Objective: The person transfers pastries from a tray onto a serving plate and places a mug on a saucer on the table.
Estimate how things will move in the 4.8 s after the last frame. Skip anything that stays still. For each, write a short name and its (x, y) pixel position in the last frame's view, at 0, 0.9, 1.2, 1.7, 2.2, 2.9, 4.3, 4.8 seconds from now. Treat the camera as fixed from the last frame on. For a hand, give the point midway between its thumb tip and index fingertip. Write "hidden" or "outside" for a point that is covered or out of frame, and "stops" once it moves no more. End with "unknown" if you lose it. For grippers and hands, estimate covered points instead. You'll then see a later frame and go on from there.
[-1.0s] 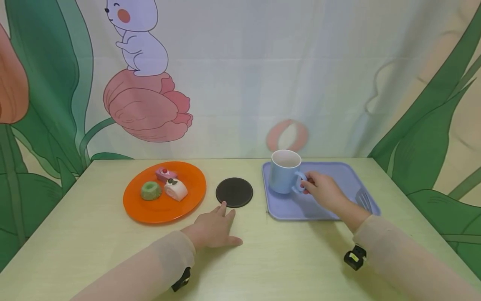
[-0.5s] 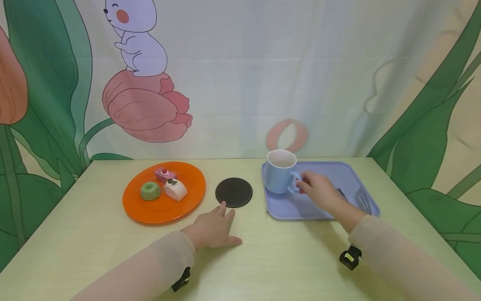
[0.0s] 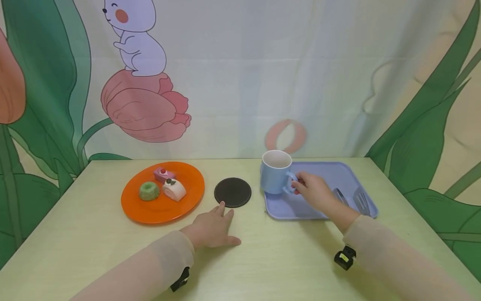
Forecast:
light blue mug: (276, 172) (269, 174) (266, 175) (262, 176) (257, 176) (248, 176) (235, 179) (233, 180)
right hand: (288, 181) (282, 182) (280, 183) (275, 183) (271, 184) (263, 184) (251, 186) (248, 187)

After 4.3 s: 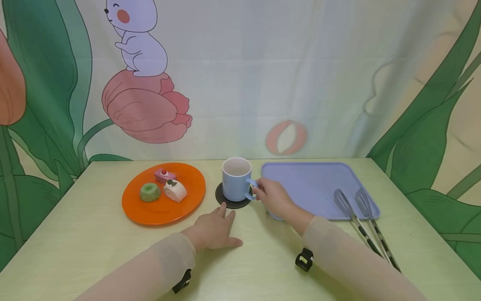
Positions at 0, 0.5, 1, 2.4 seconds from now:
right hand: (252, 186) (250, 188) (250, 189) (261, 197)

